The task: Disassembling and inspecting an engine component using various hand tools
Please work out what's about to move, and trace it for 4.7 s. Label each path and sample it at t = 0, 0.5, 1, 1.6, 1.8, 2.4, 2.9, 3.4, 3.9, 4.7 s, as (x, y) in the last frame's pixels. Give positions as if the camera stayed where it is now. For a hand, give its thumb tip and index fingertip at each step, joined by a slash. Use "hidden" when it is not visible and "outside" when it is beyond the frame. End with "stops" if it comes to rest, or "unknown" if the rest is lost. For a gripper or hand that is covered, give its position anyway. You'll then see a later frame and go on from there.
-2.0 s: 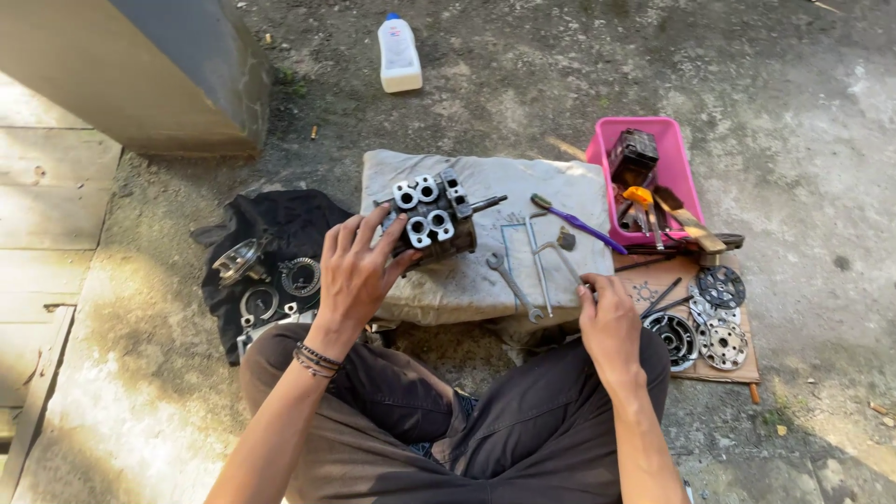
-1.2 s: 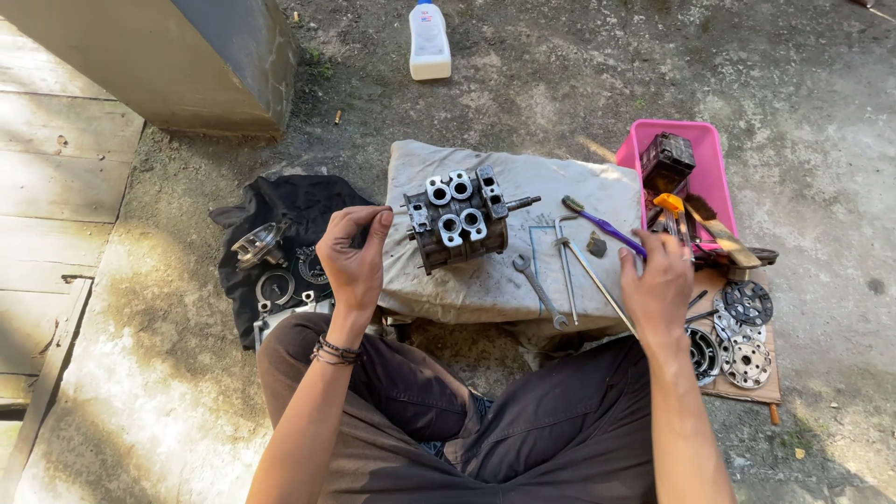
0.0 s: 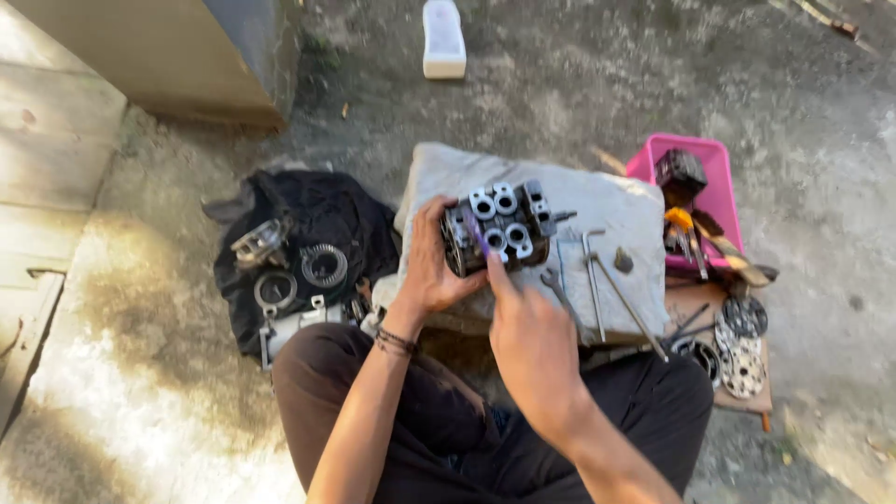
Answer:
purple toothbrush: (483, 244) (482, 253) (486, 242) (467, 237) (471, 243) (485, 290) (471, 252) (506, 327) (480, 279) (468, 230)
left hand: (491, 268)/(454, 200) (497, 282)/(447, 193) (496, 285)/(447, 197) (492, 269)/(447, 198) (491, 270)/(444, 196) (482, 274)/(438, 198) (482, 279)/(445, 193) (484, 290)/(445, 200) (488, 288)/(445, 195) (479, 272)/(443, 195)
right hand: (506, 301)/(495, 255) (519, 326)/(499, 278) (530, 279)/(508, 259) (483, 306)/(475, 255) (490, 313)/(481, 261) (499, 358)/(500, 315) (485, 304)/(478, 268) (519, 377)/(515, 346) (500, 345)/(486, 300) (491, 294)/(477, 246)

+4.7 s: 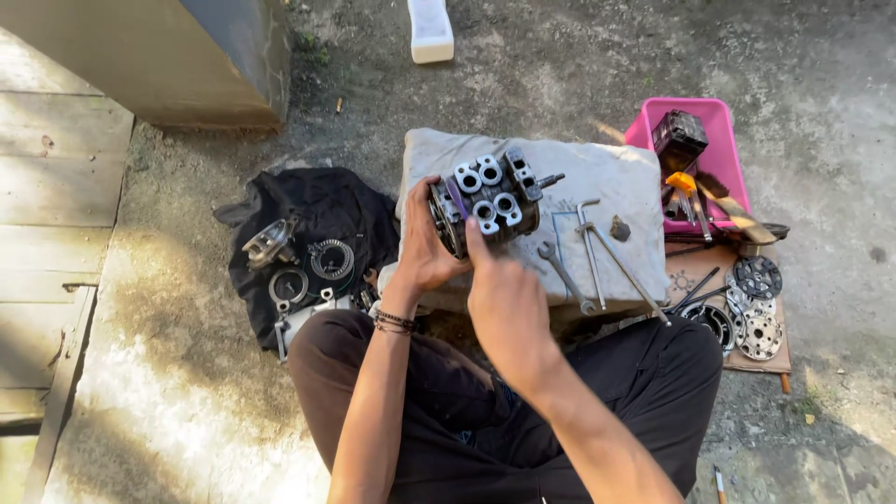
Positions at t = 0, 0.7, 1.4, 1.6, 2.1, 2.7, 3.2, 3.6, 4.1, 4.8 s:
purple toothbrush: (461, 206) (463, 219) (474, 208) (472, 224) (465, 201) (448, 185) (432, 179) (465, 183) (473, 219) (605, 250)
left hand: (480, 250)/(437, 177) (481, 248)/(437, 179) (486, 261)/(437, 175) (486, 255)/(435, 174) (487, 261)/(437, 177) (485, 248)/(435, 175) (486, 253)/(426, 176) (490, 261)/(428, 180) (486, 259)/(424, 176) (487, 264)/(416, 177)
right hand: (489, 266)/(472, 221) (486, 285)/(477, 243) (511, 262)/(487, 223) (509, 288)/(492, 246) (516, 251)/(482, 213) (483, 235)/(464, 198) (467, 189)/(454, 190) (516, 212)/(495, 193) (518, 250)/(504, 243) (626, 270)/(598, 259)

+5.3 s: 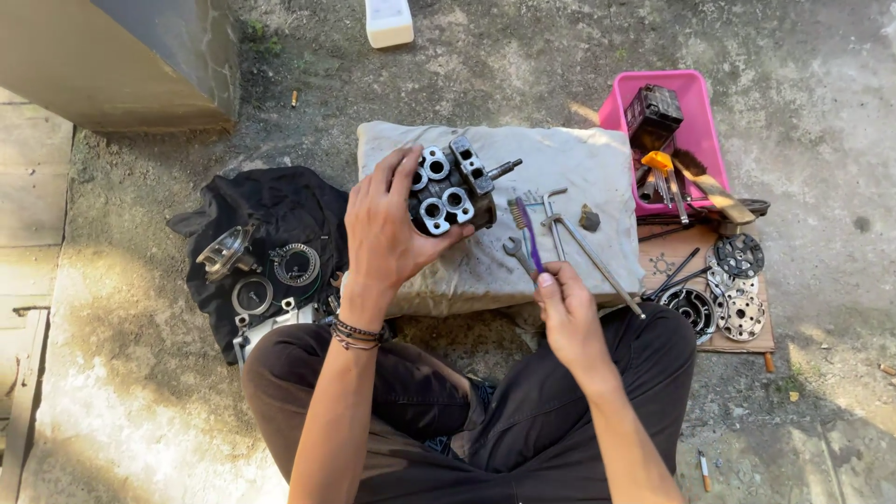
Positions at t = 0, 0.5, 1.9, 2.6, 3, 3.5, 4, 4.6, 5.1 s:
metal compressor body with shaft: (444, 190) (457, 187) (464, 194) (477, 213) (467, 225) (453, 227) (457, 225) (449, 219) (449, 219)
purple toothbrush: (532, 244) (543, 248) (616, 219) stops
left hand: (474, 235)/(423, 144) (476, 228)/(431, 140) (454, 240)/(430, 160) (474, 272)/(411, 205) (463, 281)/(406, 223) (450, 288)/(394, 221) (453, 280)/(397, 201) (337, 227)/(338, 216) (466, 254)/(385, 168)
right hand: (543, 275)/(529, 280) (551, 282)/(536, 293) (472, 267)/(493, 226) (480, 282)/(530, 207) (475, 278)/(524, 211) (467, 281)/(509, 211) (468, 278)/(500, 226) (574, 279)/(563, 291) (680, 335)/(658, 346)

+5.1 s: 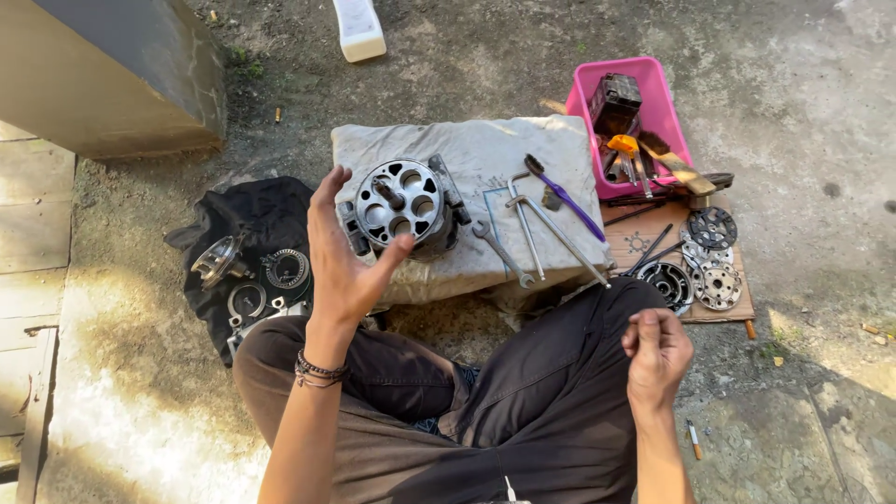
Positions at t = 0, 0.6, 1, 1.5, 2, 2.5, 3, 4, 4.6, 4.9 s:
metal compressor body with shaft: (403, 209) (417, 203) (420, 204) (411, 198) (426, 222) (426, 213) (409, 206) (414, 200) (398, 211) (398, 211)
small dark piece of sandpaper: (552, 199) (552, 199) (552, 199) (552, 199) (552, 199) (552, 199) (552, 199) (552, 199) (546, 210) (466, 312)
left hand: (416, 240)/(336, 168) (441, 239)/(382, 155) (435, 237)/(386, 151) (413, 190)/(394, 148) (413, 168)/(412, 197) (432, 150)/(407, 198) (419, 165)/(377, 164) (416, 165)/(376, 139) (422, 268)/(334, 216) (466, 322)/(464, 314)
right hand: (649, 310)/(631, 323) (669, 338)/(665, 340) (663, 337)/(658, 341) (531, 329)/(546, 296) (409, 284)/(490, 201) (407, 262)/(483, 198) (404, 235)/(431, 243) (532, 255)/(535, 263) (537, 213)/(543, 197) (459, 329)/(471, 299)

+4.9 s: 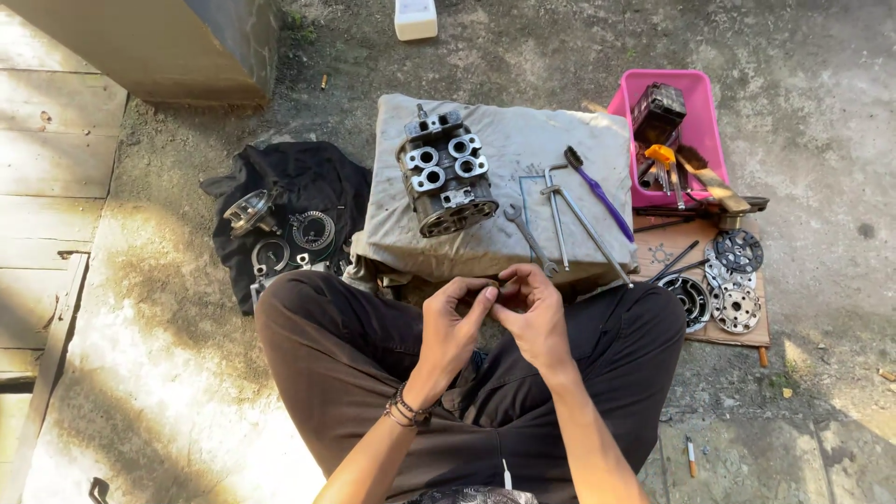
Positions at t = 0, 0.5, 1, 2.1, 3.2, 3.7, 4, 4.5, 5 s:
metal compressor body with shaft: (444, 175) (444, 175) (444, 175) (465, 173) (471, 174) stops
small dark piece of sandpaper: (498, 284) (479, 291) (495, 230) (476, 218) (469, 222) (480, 213) (510, 216) (466, 239) (464, 229)
left hand: (496, 295)/(495, 288) (470, 285)/(478, 286) (447, 119)/(431, 94) (466, 131)/(459, 124) stops
right hand: (484, 306)/(500, 278) (493, 282)/(491, 272) (493, 223)/(499, 224) (465, 211)/(483, 212) (466, 214)/(479, 213) (482, 208)/(495, 208) (498, 218)/(517, 218) (459, 239)/(472, 243) (460, 227)/(469, 232)

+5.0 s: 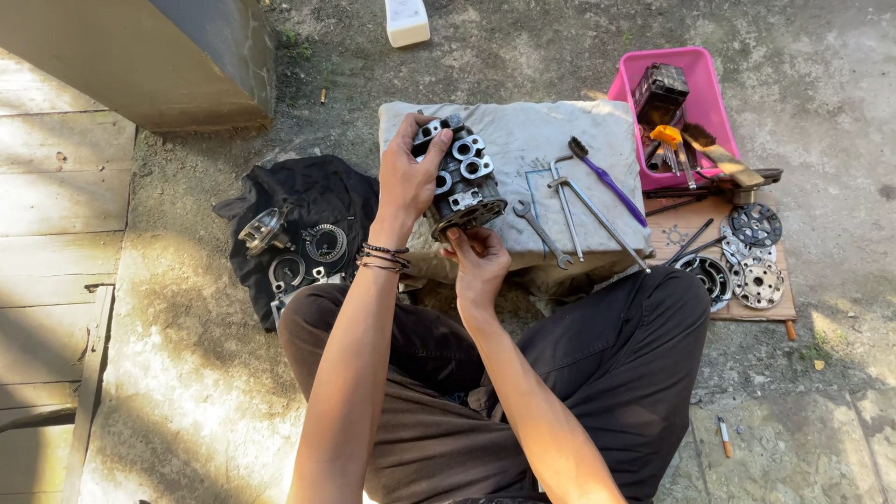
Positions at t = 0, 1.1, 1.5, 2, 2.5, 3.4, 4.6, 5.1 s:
small dark piece of sandpaper: (456, 234) (492, 220) (494, 221) (491, 223) (490, 220) (488, 221) (488, 217) (454, 230)
right hand: (454, 231)/(464, 235) (487, 221)/(499, 224) (488, 217)/(507, 234) (490, 217)/(503, 234) (488, 213)/(502, 236) (487, 211)/(505, 228) (484, 210)/(507, 226) (459, 223)/(478, 236)

